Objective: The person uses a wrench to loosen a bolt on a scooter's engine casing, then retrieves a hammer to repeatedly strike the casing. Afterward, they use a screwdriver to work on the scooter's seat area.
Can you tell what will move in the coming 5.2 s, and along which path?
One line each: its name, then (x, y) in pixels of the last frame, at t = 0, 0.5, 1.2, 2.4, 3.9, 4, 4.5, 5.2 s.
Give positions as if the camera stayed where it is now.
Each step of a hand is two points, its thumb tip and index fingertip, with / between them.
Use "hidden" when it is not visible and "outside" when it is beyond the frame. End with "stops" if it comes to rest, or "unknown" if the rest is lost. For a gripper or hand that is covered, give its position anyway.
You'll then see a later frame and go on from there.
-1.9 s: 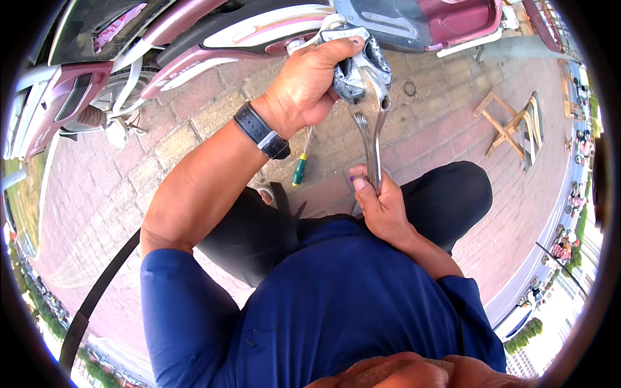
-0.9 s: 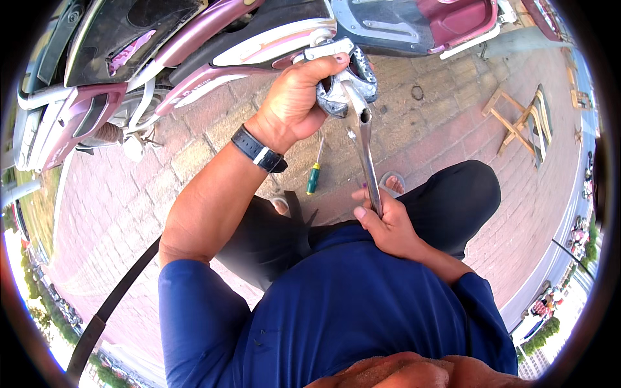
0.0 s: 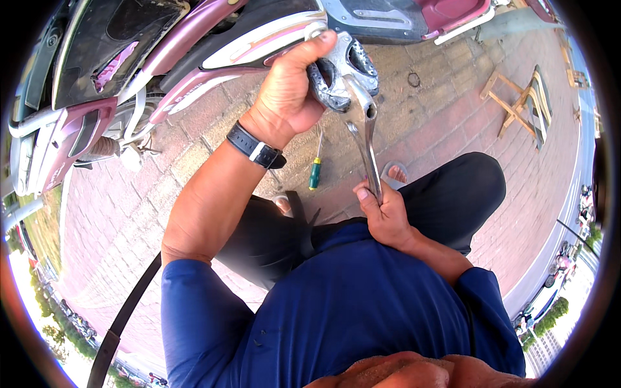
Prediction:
silver adjustable wrench: (370, 136) (381, 137) (370, 148) (365, 164) (359, 142) (368, 149) (364, 126) (344, 137)
silver metal pedal: (343, 71) (352, 71) (347, 78) (345, 79) (334, 72) (332, 70) (327, 71) (338, 73)
left hand: (334, 37)/(351, 40) (345, 46)/(354, 42) (341, 51)/(355, 52) (342, 58)/(354, 55) (333, 51)/(346, 45) (332, 50)/(344, 41) (320, 46)/(334, 39) (324, 49)/(341, 43)
right hand: (360, 193)/(358, 194) (371, 201)/(369, 202) (350, 190)/(349, 192) (345, 186)/(342, 187) (361, 198)/(361, 197) (375, 206)/(375, 204) (356, 156)/(360, 163) (344, 160)/(353, 148)

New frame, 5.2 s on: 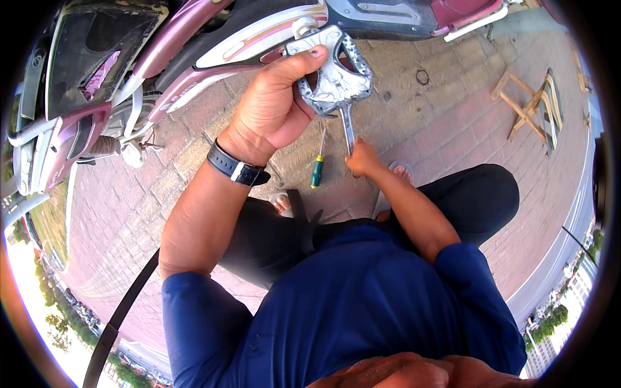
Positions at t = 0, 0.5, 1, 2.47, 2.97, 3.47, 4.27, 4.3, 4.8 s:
silver adjustable wrench: (348, 134) (341, 118) (341, 118) (341, 118) hidden hidden hidden hidden hidden
left hand: (316, 45)/(337, 38) (303, 40)/(334, 39) (327, 79)/(334, 71) (574, 240)/(571, 249) unknown
right hand: (347, 157)/(357, 145) (376, 98)/(380, 67) (379, 123)/(372, 67) (574, 254)/(570, 250) (568, 260)/(569, 265) (597, 183)/(594, 183) unknown

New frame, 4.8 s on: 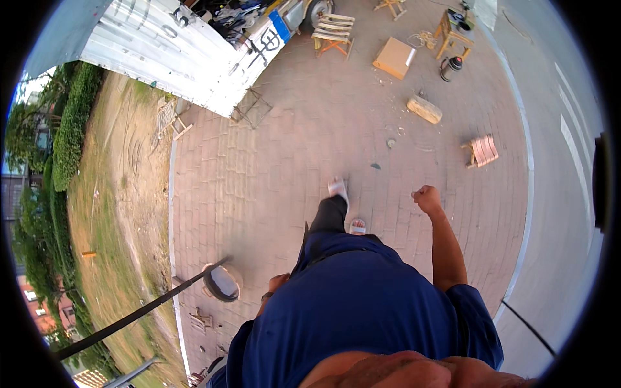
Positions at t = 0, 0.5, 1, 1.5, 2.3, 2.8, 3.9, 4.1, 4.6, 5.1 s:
wooden-handled claw hammer: hidden hidden hidden hidden outside outside (295, 136) (284, 194) (286, 321) (270, 374)
left hand: (292, 277)/(290, 275) (282, 124)/(282, 125) (273, 33)/(272, 35) (284, 71)/(286, 71) (272, 58)/(276, 64) (287, 60)/(289, 65) (284, 131)/(283, 133) (273, 187)/(274, 186) (354, 315)/(358, 311) (381, 354)/(383, 349)
right hand: (413, 195)/(417, 199) (411, 141)/(412, 148) (367, 41)/(371, 43) outside outside outside (305, 86)/(296, 94) (290, 165)/(279, 173) (288, 317)/(282, 315) (275, 375)/(271, 371)

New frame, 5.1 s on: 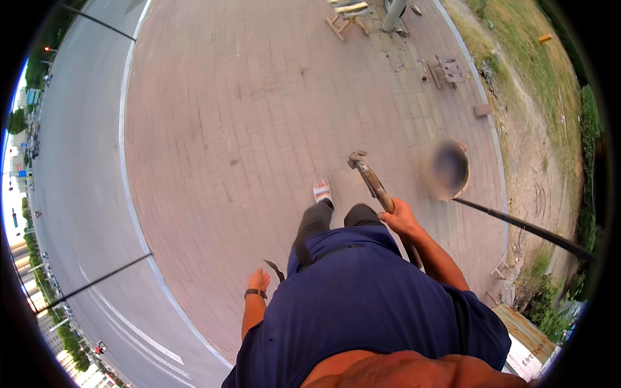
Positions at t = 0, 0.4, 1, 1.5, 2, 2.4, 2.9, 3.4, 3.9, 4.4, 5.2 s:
wooden-handled claw hammer: (385, 201) (355, 77) outside outside outside outside outside outside outside outside outside
left hand: (260, 266)/(263, 268) (209, 104)/(210, 108) (214, 33)/(212, 37) outside outside outside outside outside outside outside outside
right hand: (380, 215)/(387, 211) (347, 81)/(354, 83) outside outside outside outside outside outside outside outside outside

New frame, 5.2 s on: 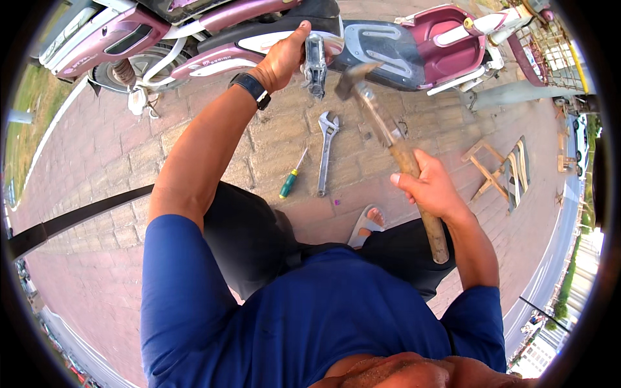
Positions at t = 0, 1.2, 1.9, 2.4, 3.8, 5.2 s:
silver metal pedal: (315, 65) (329, 69) stops
wooden-handled claw hammer: (404, 155) (420, 135) (407, 145) (420, 167) (412, 154) hidden
left hand: (309, 21)/(332, 50) (323, 29)/(340, 44) (310, 21)/(332, 38) (305, 15)/(336, 40) (322, 25)/(344, 46) (309, 16)/(346, 48)
right hand: (396, 179)/(395, 164) (403, 187)/(407, 160) (398, 182)/(399, 160) (409, 184)/(412, 172) (397, 183)/(404, 168) unknown

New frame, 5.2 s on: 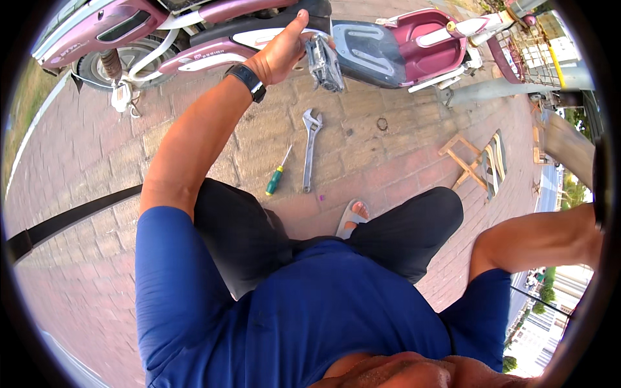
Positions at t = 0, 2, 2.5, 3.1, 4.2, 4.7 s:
silver metal pedal: (324, 64) (317, 63) (316, 61) (312, 63) (318, 62) (297, 62)
wooden-handled claw hammer: hidden (570, 126) (463, 132) (394, 138) (562, 201) (509, 149)
left hand: (302, 14)/(334, 46) (290, 4)/(334, 42) (299, 6)/(334, 38) (302, 11)/(329, 39) (298, 4)/(334, 38) outside/(326, 35)

